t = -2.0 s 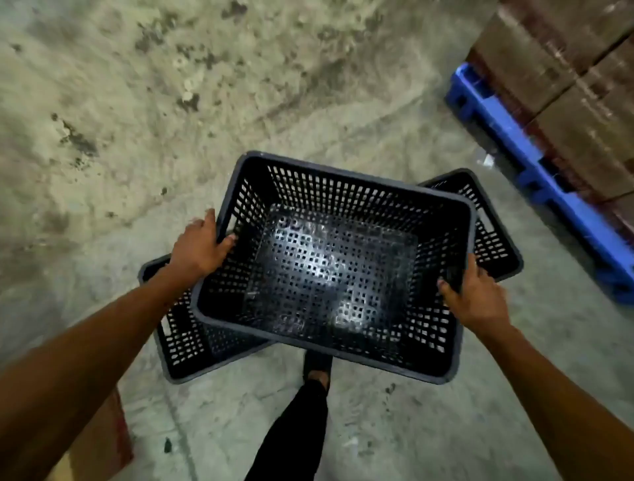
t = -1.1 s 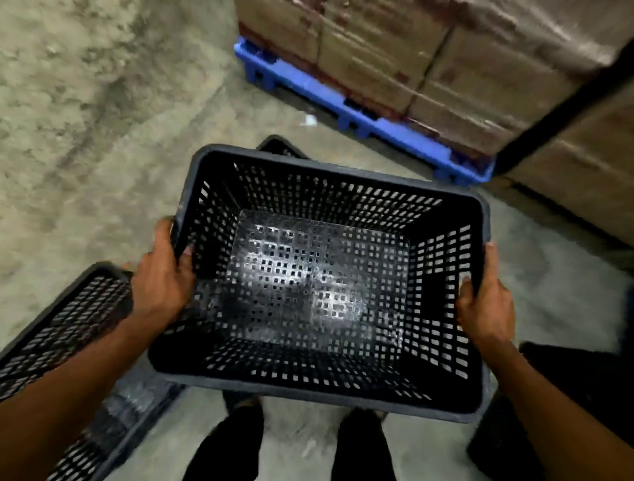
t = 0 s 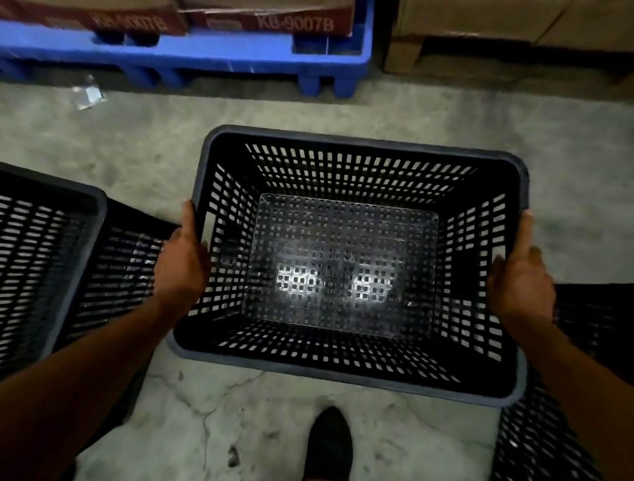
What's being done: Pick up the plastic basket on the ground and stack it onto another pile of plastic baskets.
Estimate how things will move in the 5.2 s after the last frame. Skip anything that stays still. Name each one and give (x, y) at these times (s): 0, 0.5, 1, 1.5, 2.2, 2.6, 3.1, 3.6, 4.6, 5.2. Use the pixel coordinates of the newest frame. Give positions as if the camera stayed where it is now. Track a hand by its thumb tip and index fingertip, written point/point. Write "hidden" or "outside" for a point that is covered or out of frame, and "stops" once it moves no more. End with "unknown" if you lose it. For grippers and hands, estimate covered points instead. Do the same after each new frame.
black plastic basket: (352, 266) (385, 250) stops
black plastic basket: (59, 288) (59, 288) (64, 306) (106, 303) outside (106, 247) (371, 241) (367, 247) (358, 255) (362, 265)
left hand: (206, 241)/(186, 202) outside outside outside outside unknown
right hand: (497, 263)/(529, 214) (174, 297)/(175, 239) outside (24, 183)/(46, 170) outside unknown

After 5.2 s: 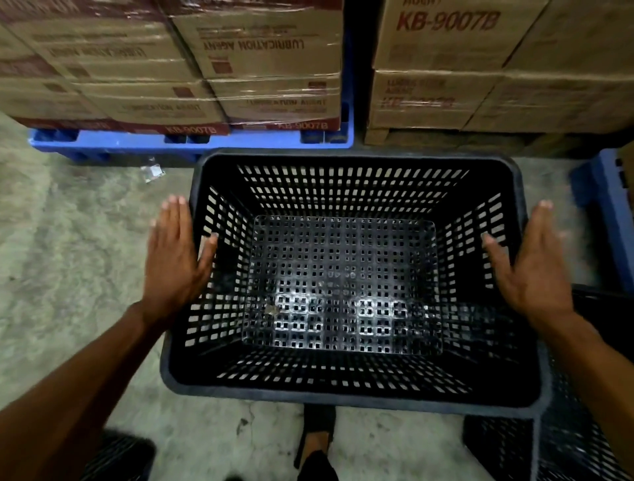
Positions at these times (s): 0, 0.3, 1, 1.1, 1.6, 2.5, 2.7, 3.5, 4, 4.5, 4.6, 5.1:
black plastic basket: (352, 283) (354, 281) (343, 342) stops
black plastic basket: (119, 459) (119, 459) (119, 459) (119, 459) (119, 459) (83, 472) (6, 461) (73, 117) (370, 198) (363, 219) (362, 226) (357, 220)
left hand: (215, 235)/(185, 199) (217, 238)/(185, 198) (93, 372)/(81, 333) (3, 449)/outside outside outside outside unknown
right hand: (488, 238)/(540, 204) (498, 234)/(555, 193) (246, 312)/(258, 273) (147, 358)/(158, 314) outside outside outside unknown

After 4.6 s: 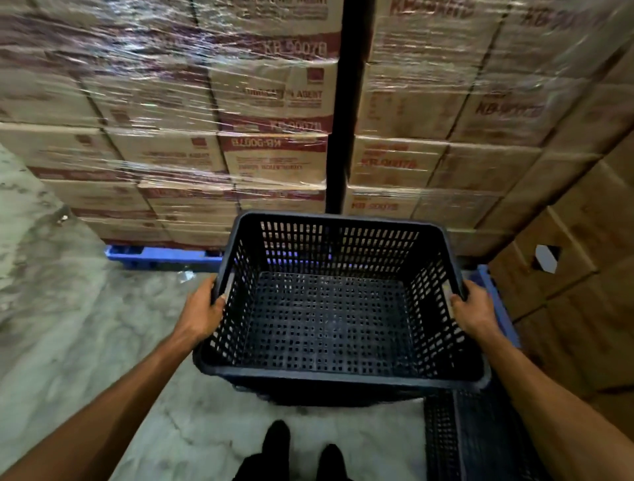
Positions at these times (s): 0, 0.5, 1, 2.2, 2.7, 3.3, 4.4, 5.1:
left hand: (223, 296)/(223, 282) (220, 322)/(218, 293) (226, 322)/(223, 292) (244, 291)/(221, 265) (258, 284)/(242, 260) (257, 298)/(239, 279) outside outside
right hand: (453, 296)/(450, 291) (458, 299)/(456, 283) (460, 298)/(461, 277) (448, 269)/(467, 242) (434, 287)/(452, 255) (442, 305)/(465, 276) outside outside

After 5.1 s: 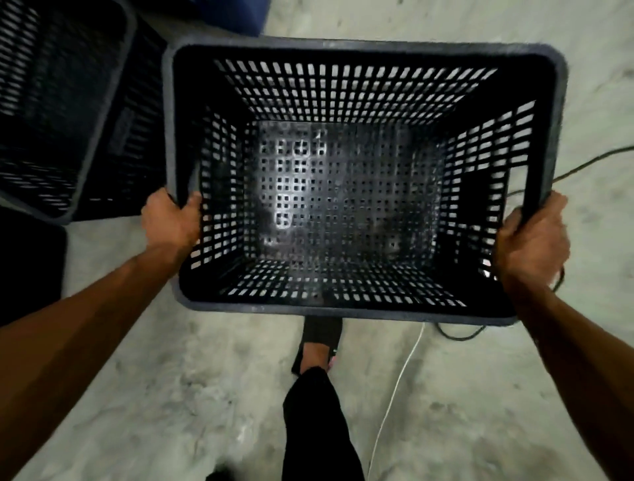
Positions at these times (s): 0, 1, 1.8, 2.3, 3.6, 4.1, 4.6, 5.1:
black plastic basket: (359, 183) hidden hidden hidden hidden hidden hidden outside

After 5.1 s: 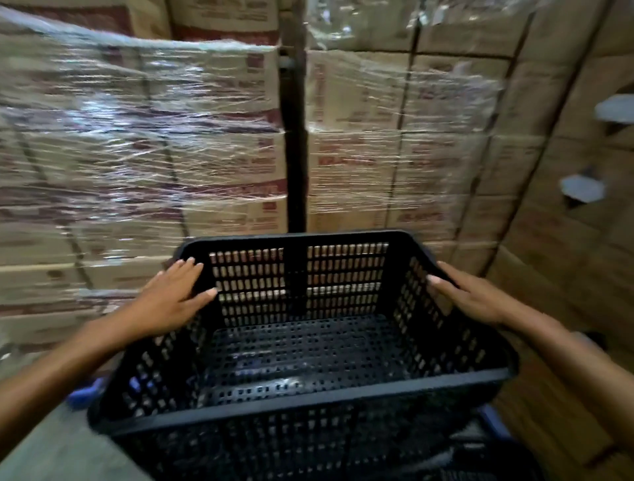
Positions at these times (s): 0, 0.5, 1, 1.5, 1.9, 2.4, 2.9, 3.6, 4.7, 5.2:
black plastic basket: (307, 352) (320, 372) stops
black plastic basket: (485, 464) (485, 464) (485, 464) outside outside outside outside outside (344, 195) (342, 242)
left hand: (216, 289)/(203, 261) outside/(633, 322) outside outside outside outside outside unknown
right hand: (426, 279)/(432, 263) outside outside outside outside outside outside unknown

